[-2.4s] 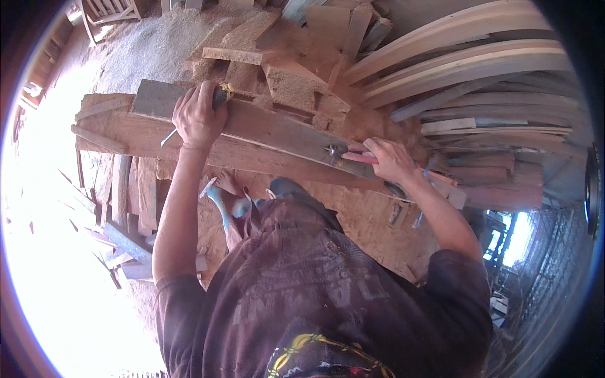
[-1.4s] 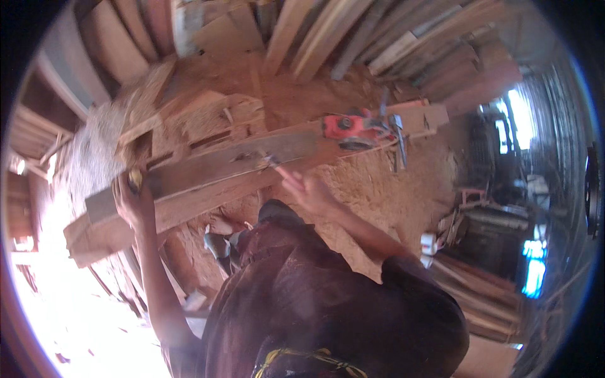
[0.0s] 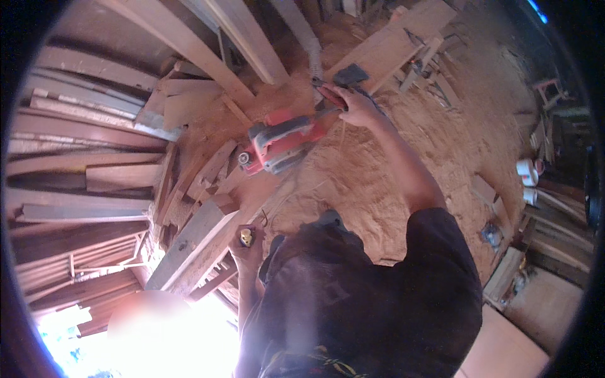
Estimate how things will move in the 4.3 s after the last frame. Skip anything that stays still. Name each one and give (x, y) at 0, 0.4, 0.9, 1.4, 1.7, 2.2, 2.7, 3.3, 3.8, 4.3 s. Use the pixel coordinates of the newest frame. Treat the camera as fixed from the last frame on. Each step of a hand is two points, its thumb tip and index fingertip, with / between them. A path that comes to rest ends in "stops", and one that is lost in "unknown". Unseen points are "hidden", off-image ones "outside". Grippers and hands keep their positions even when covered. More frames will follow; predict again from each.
yellow and black screwdriver: (247, 237) (276, 204) (261, 220) (255, 231) (245, 262) (255, 315) (238, 306) (165, 308) (166, 292) (170, 290)
hatchet with dark handle: (356, 81) (356, 81) (356, 81) (356, 81) (356, 81) (356, 81) hidden hidden (217, 219) (195, 242)
thick grey wooden plank: (192, 242) (192, 242) (192, 242) (192, 242) (192, 242) (192, 242) (192, 242) (192, 242) (182, 253) (176, 254)
left hand: (259, 226)/(256, 228) (294, 204)/(291, 207) (278, 223)/(272, 221) (267, 234)/(262, 229) (252, 261)/(250, 261) (258, 305)/(260, 309) (241, 297)/(245, 301) (162, 299)/(165, 300) (161, 285)/(166, 282) (164, 283)/(165, 280)
right hand: (342, 111)/(339, 85) (298, 216)/(300, 205) (468, 267)/(464, 266) (312, 229)/(315, 222) (267, 200)/(268, 190) (377, 91)/(388, 83) (384, 89)/(391, 95) (293, 146)/(301, 150) (198, 229)/(208, 226) (179, 249)/(189, 253)

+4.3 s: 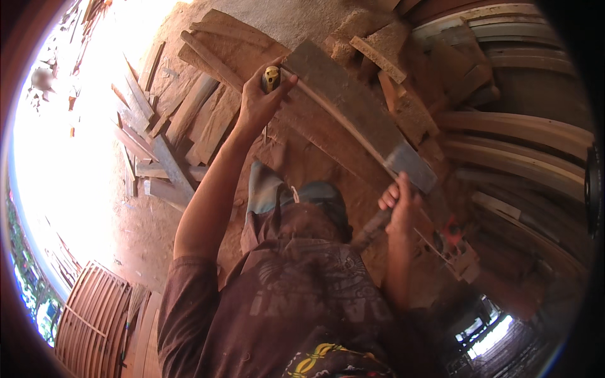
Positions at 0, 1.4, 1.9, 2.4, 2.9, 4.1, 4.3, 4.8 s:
yellow and black screwdriver: (270, 80) (255, 70) (248, 57) (263, 84) (260, 83) (262, 83) (264, 95) (261, 103)
hatchet with dark handle: (402, 186) (407, 203) (440, 220) (437, 237) (347, 132) (448, 226) (442, 246) (376, 160)
thick grey wooden plank: (352, 106) (358, 128) (366, 141) (360, 152) (363, 150) (363, 154) (359, 157) (371, 157)
left hand: (296, 79)/(283, 63) (278, 71)/(270, 60) (278, 59)/(260, 62) (291, 91)/(273, 83) (288, 89)/(277, 85) (286, 95)/(266, 85) (290, 101)/(273, 99) (280, 104)/(271, 94)
right hand: (404, 174)/(398, 188) (409, 200)/(403, 198) (452, 216)/(446, 213) (444, 233)/(436, 229) (355, 141)/(355, 148) (458, 226)/(453, 222) (450, 242)/(442, 240) (374, 159)/(367, 170)

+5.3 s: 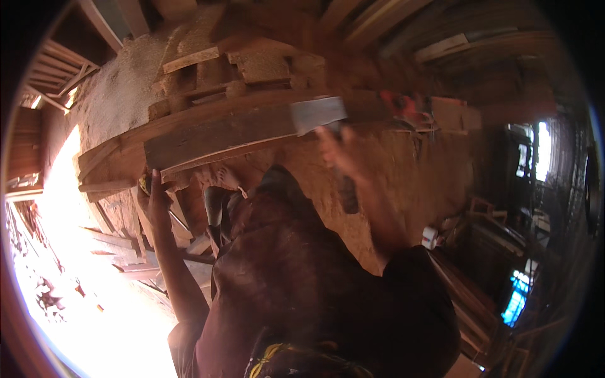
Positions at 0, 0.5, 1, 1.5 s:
yellow and black screwdriver: (146, 183) (274, 166) (393, 158) (319, 155)
hatchet with dark handle: (327, 130) (417, 179) (395, 179) (405, 197)
thick grey wooden plank: (260, 128) (280, 118) stops
left hand: (155, 172)/(152, 165) (140, 168)/(150, 176) (397, 155)/(398, 160) (328, 157)/(323, 153)
right hand: (316, 128)/(320, 135) (405, 173)/(410, 174) (387, 189)/(384, 184) (399, 189)/(397, 196)

